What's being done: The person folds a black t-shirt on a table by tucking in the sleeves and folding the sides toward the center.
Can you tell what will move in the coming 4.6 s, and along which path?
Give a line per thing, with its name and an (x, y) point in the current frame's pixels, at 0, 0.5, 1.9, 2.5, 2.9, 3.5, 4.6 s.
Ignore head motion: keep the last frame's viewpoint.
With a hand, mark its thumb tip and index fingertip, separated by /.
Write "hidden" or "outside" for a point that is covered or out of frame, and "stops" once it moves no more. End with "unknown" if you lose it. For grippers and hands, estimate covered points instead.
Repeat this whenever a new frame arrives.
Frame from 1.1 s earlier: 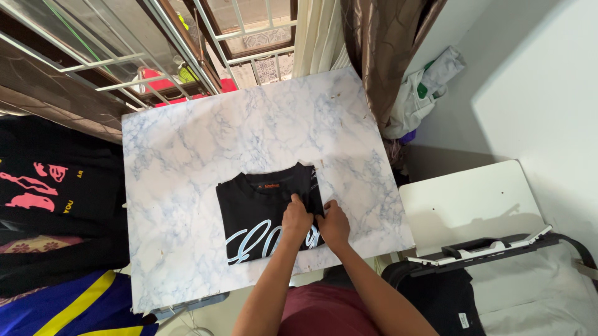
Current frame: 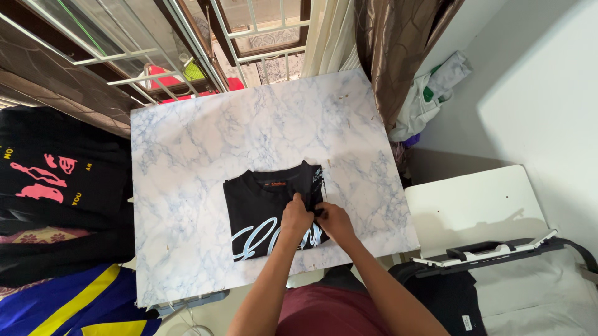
left hand: (310, 213)/(299, 198) (309, 213)/(300, 202) (305, 208)/(307, 205) (316, 211)/(323, 194) (320, 192)/(325, 188) (325, 187)/(328, 171) (257, 224)/(243, 206)
right hand: (317, 218)/(317, 208) (316, 223)/(318, 197) (328, 228)/(321, 197) (322, 240)/(321, 226) (326, 232)/(332, 236) (330, 232)/(335, 231) (308, 227)/(309, 205)

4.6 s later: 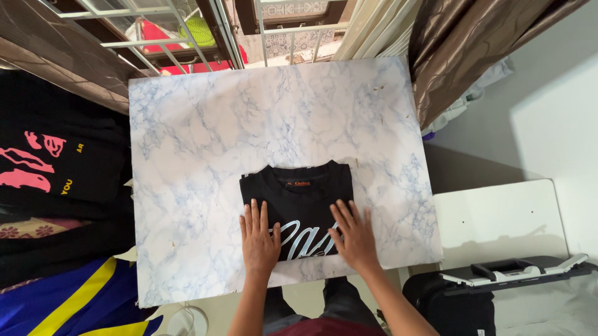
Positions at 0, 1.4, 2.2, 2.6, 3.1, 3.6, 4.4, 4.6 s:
left hand: (277, 223)/(262, 203) (276, 187)/(263, 165) (295, 194)/(291, 172) (275, 189)/(260, 169) (293, 229)/(283, 208) (277, 225)/(267, 206) (273, 206)/(257, 187) (271, 189)/(261, 169)
right hand: (330, 229)/(333, 206) (313, 185)/(330, 159) (296, 193)/(297, 172) (326, 185)/(340, 162) (297, 233)/(299, 210) (323, 230)/(328, 205) (324, 195)/(341, 171) (319, 189)/(336, 164)

